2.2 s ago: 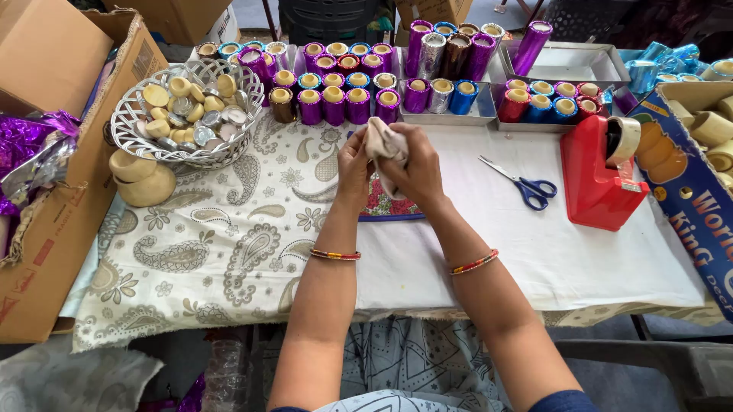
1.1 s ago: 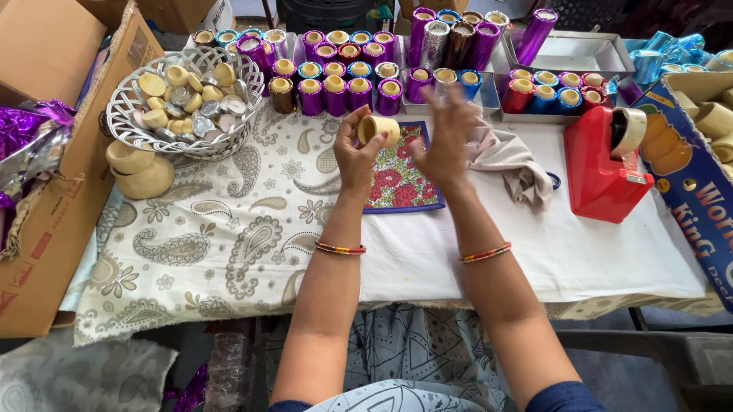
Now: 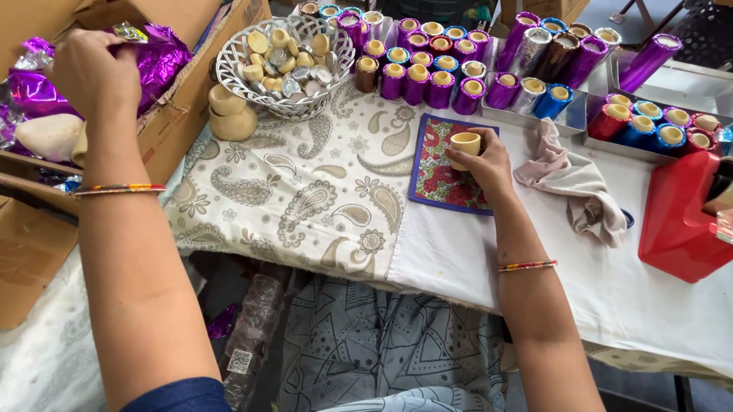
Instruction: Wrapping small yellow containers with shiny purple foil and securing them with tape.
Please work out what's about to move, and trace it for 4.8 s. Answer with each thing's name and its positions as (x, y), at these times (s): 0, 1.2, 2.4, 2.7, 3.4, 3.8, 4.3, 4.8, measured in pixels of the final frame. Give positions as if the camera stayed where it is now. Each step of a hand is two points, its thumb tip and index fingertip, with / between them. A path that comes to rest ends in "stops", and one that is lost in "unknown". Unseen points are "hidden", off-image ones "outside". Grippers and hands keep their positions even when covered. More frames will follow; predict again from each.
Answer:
small yellow cylindrical container: (464, 150) (505, 144) (481, 147) (466, 155) (475, 176) (474, 147) (465, 157) (471, 156)
shiny purple foil sheet: (151, 55) (443, 140) (447, 157) (446, 161) (455, 166) (472, 192) (475, 179) (475, 182)
left hand: (124, 53)/(118, 43) (462, 195)/(454, 176) (449, 200)/(446, 182) (456, 196)/(456, 121) (426, 151)/(427, 143) (445, 187)/(436, 184) (435, 194)/(437, 179) (442, 194)/(433, 148)
right hand: (447, 152)/(467, 133) (517, 131)/(514, 119) (468, 156)/(493, 128) (447, 167)/(463, 141) (473, 154)/(465, 169) (461, 155)/(486, 127) (461, 173)/(464, 140) (464, 171)/(483, 137)

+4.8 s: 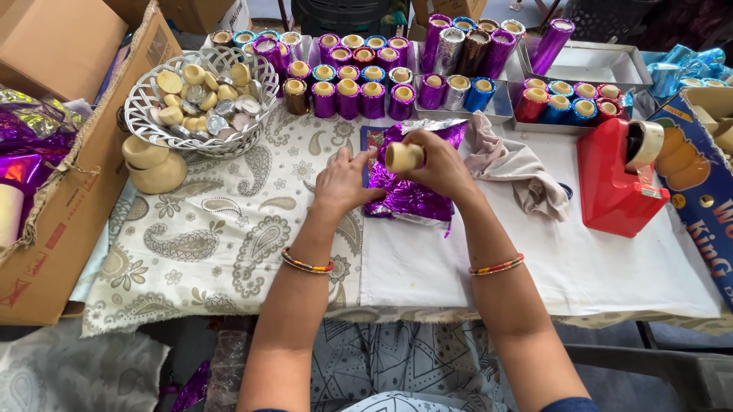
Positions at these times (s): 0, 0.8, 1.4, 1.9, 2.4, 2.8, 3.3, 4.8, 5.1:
small yellow cylindrical container: (403, 157) (400, 167) (402, 167) (400, 171) (399, 173) (401, 173) (409, 170) hidden hidden
shiny purple foil sheet: (412, 181) (410, 172) (410, 173) (408, 170) (407, 157) (409, 159) (415, 162) (409, 162) (411, 158)
left hand: (385, 198)/(367, 155) (389, 202)/(374, 157) (389, 206)/(374, 159) (397, 180)/(397, 160) (391, 189)/(396, 169) (391, 190)/(397, 168) (383, 177)/(396, 166) (396, 189)/(395, 175) (395, 193)/(384, 182)
right hand: (399, 172)/(410, 137) (405, 164)/(402, 142) (411, 183)/(406, 152) (408, 184)/(422, 160) (415, 203)/(412, 198) (400, 213)/(391, 213) (380, 199)/(384, 193) (396, 197)/(393, 162) (410, 191)/(404, 172)

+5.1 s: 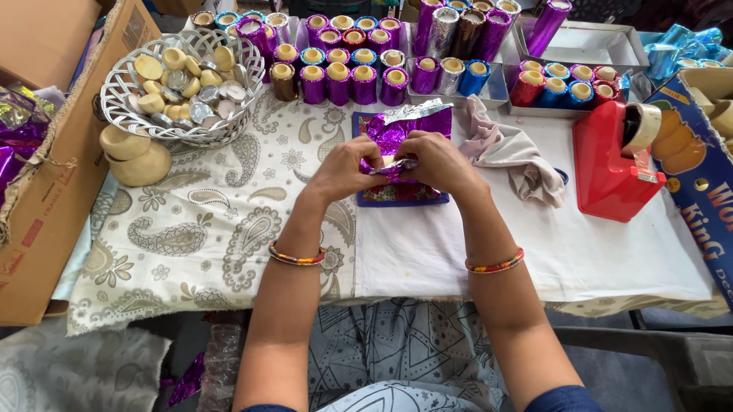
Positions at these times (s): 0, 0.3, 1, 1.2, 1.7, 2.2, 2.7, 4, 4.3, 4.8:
left hand: (387, 180)/(376, 168) (375, 145)/(374, 143) (396, 170)/(391, 154) (391, 165)/(388, 153) (391, 160)/(384, 156) (389, 156)/(386, 151) (385, 154)/(385, 150) (348, 108)/(338, 98) (395, 184)/(389, 155) (392, 183)/(387, 152)
right hand: (403, 178)/(397, 158) (403, 178)/(396, 157) (445, 115)/(440, 107) (400, 176)/(396, 170) (407, 170)/(400, 152) (397, 171)/(382, 145) (400, 172)/(382, 142) (402, 188)/(382, 160) (399, 183)/(397, 148) (403, 176)/(397, 142)

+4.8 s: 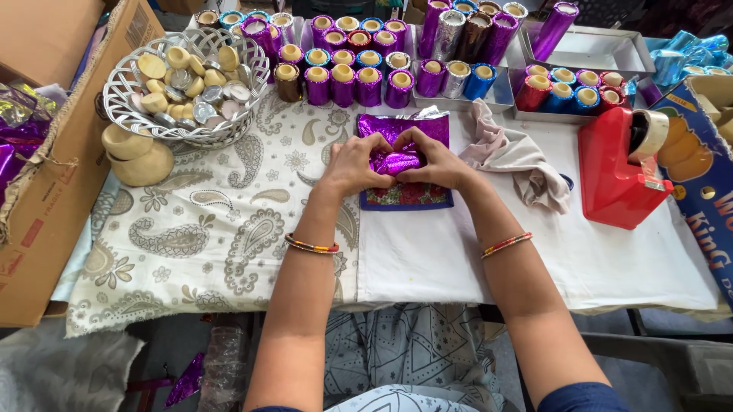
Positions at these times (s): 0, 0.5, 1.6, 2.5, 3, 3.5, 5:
left hand: (392, 184)/(387, 153) (386, 186)/(393, 153) (389, 177)/(382, 151) (369, 158)/(379, 149) (396, 160)/(387, 146) (392, 192)/(392, 172) (399, 154)/(388, 152)
right hand: (403, 178)/(397, 143) (444, 128)/(444, 130) (400, 158)/(401, 146) (391, 201)/(389, 168) (400, 191)/(396, 157) (418, 183)/(407, 167) (402, 179)/(400, 166)

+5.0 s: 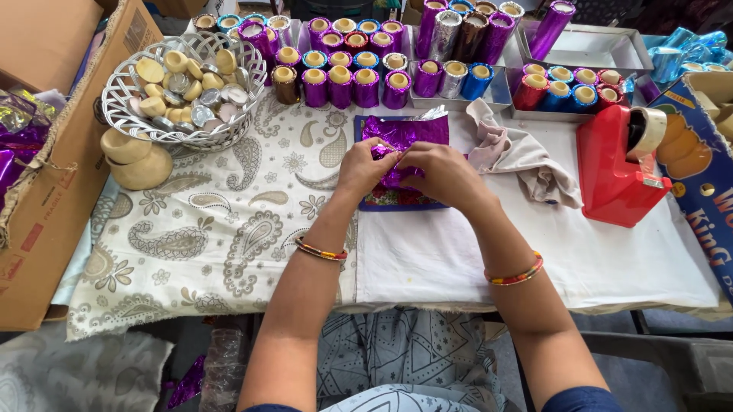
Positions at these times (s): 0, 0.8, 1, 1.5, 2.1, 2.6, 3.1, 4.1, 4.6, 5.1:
shiny purple foil sheet: (402, 149) (398, 149) (401, 159) (412, 167) (407, 160) (407, 157) (405, 159) (394, 157) (394, 154) (406, 160)
left hand: (399, 154)/(388, 153) (413, 176)/(394, 151) (411, 183)/(397, 157) (410, 188)/(413, 167) (407, 196)/(410, 173) (408, 196)/(406, 175) (405, 165)/(391, 157) (383, 140)/(386, 135) (401, 197)/(396, 159) (396, 199)/(398, 167)
right hand: (403, 180)/(401, 167) (400, 175)/(403, 136) (411, 171)/(406, 143) (414, 158)/(422, 144) (411, 129)/(418, 120) (421, 189)/(422, 171) (413, 165)/(415, 161) (404, 199)/(394, 167) (403, 192)/(398, 150) (413, 160)/(402, 152)

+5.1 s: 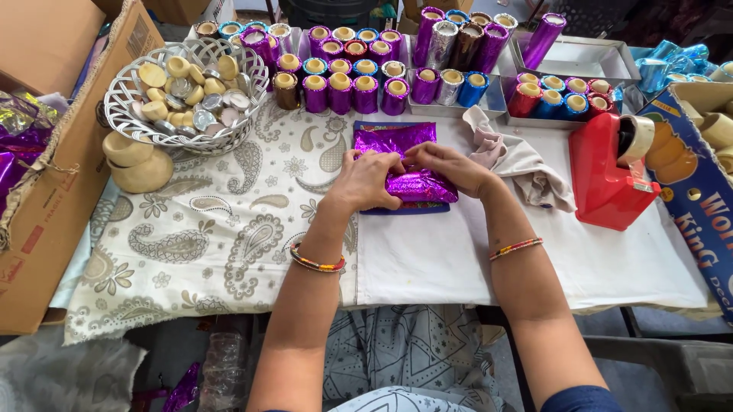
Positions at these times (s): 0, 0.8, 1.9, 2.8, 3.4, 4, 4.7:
left hand: (397, 205)/(399, 174) (396, 202)/(396, 170) (396, 167)/(368, 161) (404, 182)/(389, 152) (392, 180)/(397, 151) (396, 185)/(399, 150) (400, 185)/(406, 153)
right hand: (414, 167)/(403, 159) (418, 152)/(408, 145) (408, 158)/(404, 157) (403, 176)/(403, 157) (415, 147)/(412, 141) (410, 172)/(410, 158) (414, 180)/(412, 158)

